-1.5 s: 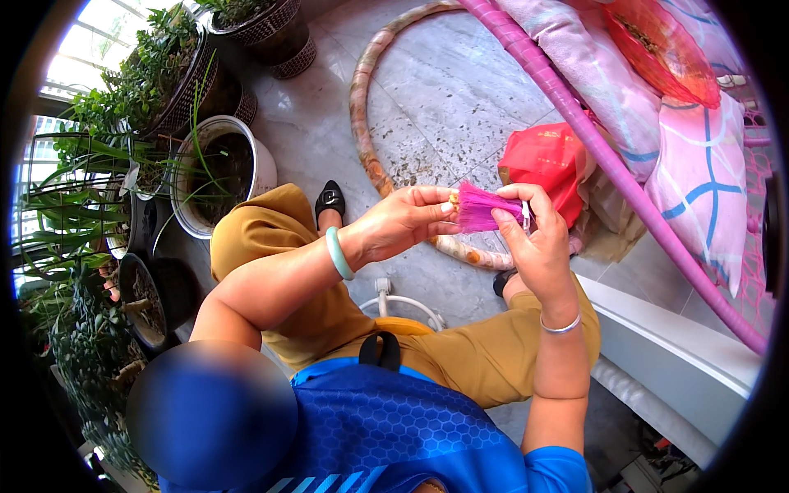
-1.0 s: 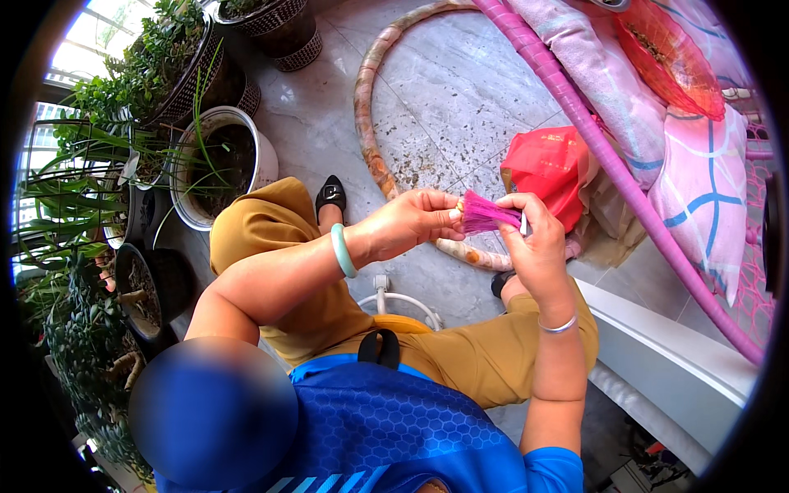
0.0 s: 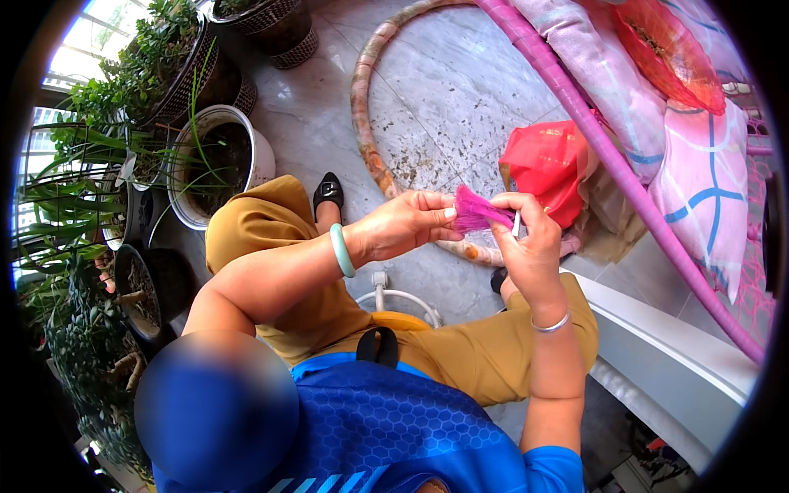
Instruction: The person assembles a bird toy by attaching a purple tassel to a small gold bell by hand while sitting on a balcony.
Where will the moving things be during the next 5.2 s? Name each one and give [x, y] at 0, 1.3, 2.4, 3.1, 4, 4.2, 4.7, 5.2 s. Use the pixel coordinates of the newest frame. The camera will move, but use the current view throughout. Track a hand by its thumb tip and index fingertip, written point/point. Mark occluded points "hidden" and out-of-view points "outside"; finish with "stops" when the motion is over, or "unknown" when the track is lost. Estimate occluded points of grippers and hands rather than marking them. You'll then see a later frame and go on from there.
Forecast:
purple bristle brush (tassel-like): [483, 212] [493, 208] [516, 188] [508, 187] [504, 193] [495, 195] [489, 201] [486, 202]
right hand: [497, 222]/[501, 202] [506, 216]/[513, 200] [525, 192]/[532, 173] [511, 203]/[513, 180] [511, 195]/[515, 177] [503, 198]/[506, 180] [495, 206]/[499, 186] [496, 211]/[496, 188]

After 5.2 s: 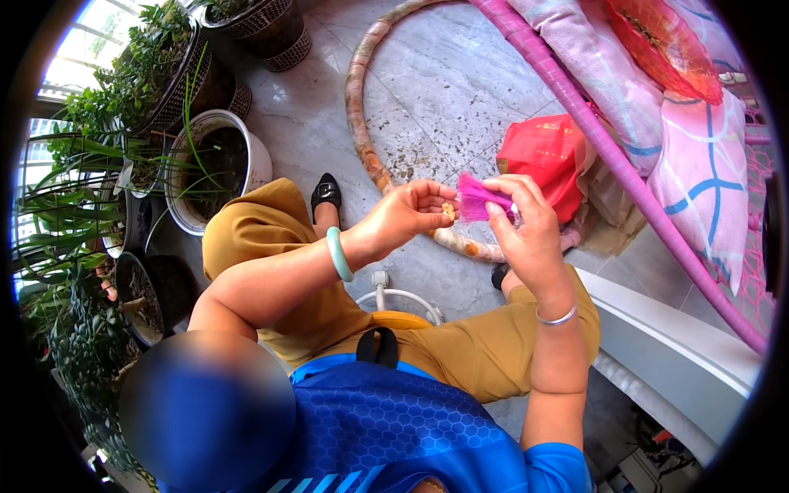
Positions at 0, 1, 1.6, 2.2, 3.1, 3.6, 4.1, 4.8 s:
purple bristle brush (tassel-like): [483, 198] [478, 195] [463, 227] [463, 224] [500, 181] [487, 197] [463, 232] hidden
small golden-brown piece: [449, 211] [445, 202] [454, 193] [457, 189] [454, 198] [469, 123] hidden hidden
left hand: [450, 219]/[456, 200] [448, 207]/[453, 190] [456, 202]/[461, 185] [457, 198]/[461, 184] [452, 206]/[450, 183] [465, 127]/[466, 122] outside [614, 31]/[609, 26]
right hand: [494, 208]/[493, 184] [488, 198]/[490, 181] [465, 208]/[471, 205] [468, 205]/[471, 196] [509, 184]/[508, 169] [496, 200]/[495, 186] [469, 232]/[468, 218] [429, 267]/[429, 262]

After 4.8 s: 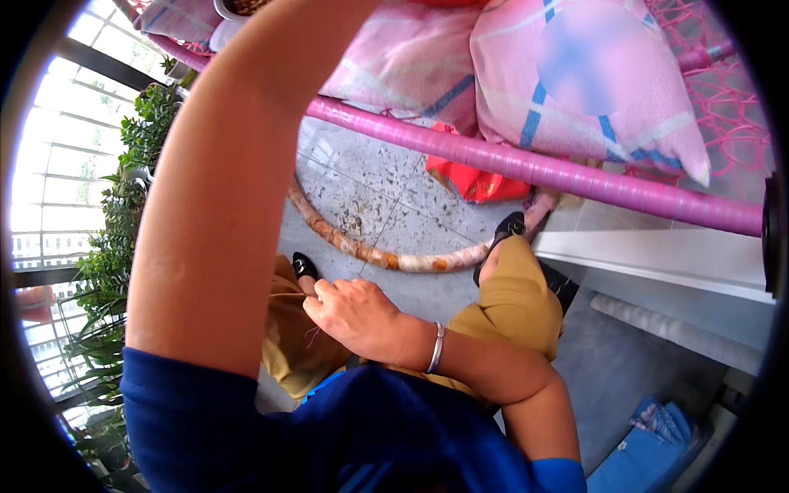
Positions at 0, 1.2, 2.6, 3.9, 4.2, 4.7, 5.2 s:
purple bristle brush (tassel-like): hidden hidden [370, 313] [350, 282] [350, 284] [350, 287] [355, 254]
small golden-brown piece: hidden [331, 156] [328, 239] [333, 256] [334, 254] stops
left hand: outside [318, 146]/[342, 148] [317, 239]/[324, 229] [334, 257]/[347, 243] stops
right hand: [327, 312]/[326, 308] [368, 322]/[366, 319] [373, 315]/[376, 309] [356, 277]/[341, 255] [355, 279]/[340, 258] [355, 278]/[343, 256] [371, 252]/[358, 227]

